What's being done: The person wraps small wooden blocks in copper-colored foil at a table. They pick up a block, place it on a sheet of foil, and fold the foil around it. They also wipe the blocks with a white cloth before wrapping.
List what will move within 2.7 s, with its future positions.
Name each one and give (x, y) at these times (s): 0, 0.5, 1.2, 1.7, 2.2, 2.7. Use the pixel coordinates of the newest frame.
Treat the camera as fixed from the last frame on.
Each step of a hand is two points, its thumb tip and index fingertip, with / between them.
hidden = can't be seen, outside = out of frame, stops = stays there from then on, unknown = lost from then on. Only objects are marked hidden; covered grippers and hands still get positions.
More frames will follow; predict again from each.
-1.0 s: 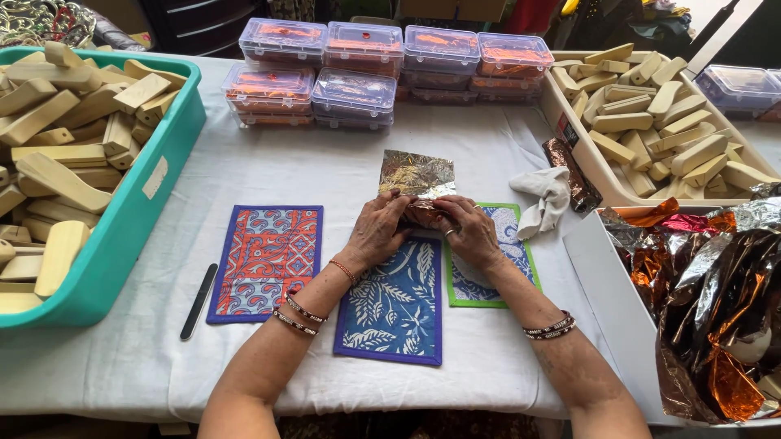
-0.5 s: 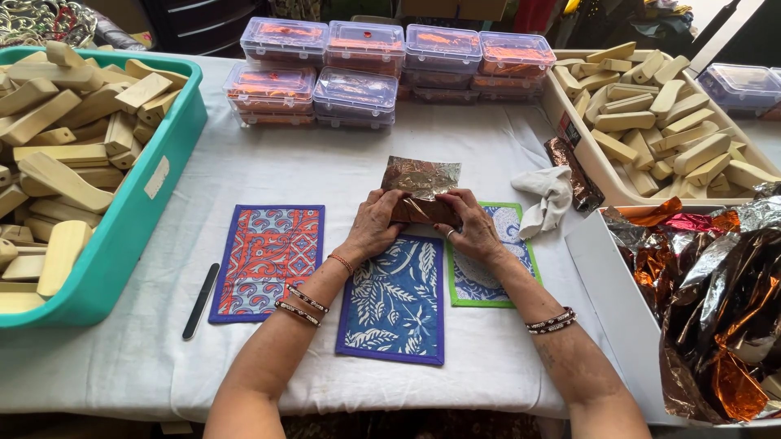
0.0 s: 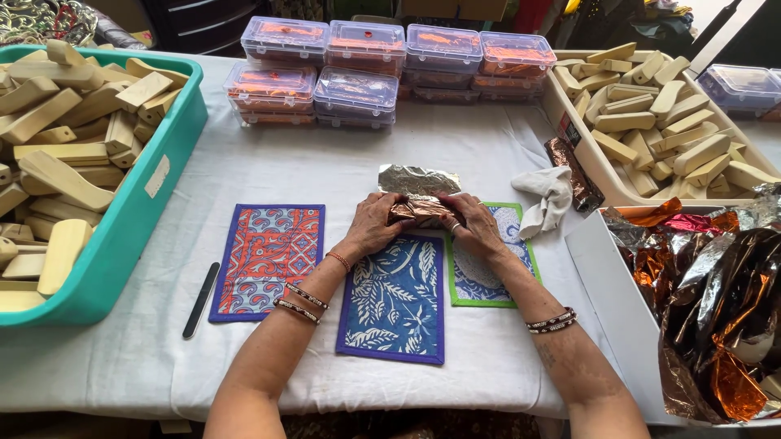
copper foil sheet with wooden block inside: (420, 201) (422, 209) (421, 208) (423, 219) stops
left hand: (410, 223)/(402, 197) (411, 210)/(400, 211) (404, 219)/(406, 202) (401, 210)/(398, 204) (404, 231)/(403, 203) (405, 218)/(399, 212)
right hand: (440, 217)/(440, 196) (449, 207)/(446, 212) (443, 216)/(445, 205) (449, 208)/(448, 210) stops

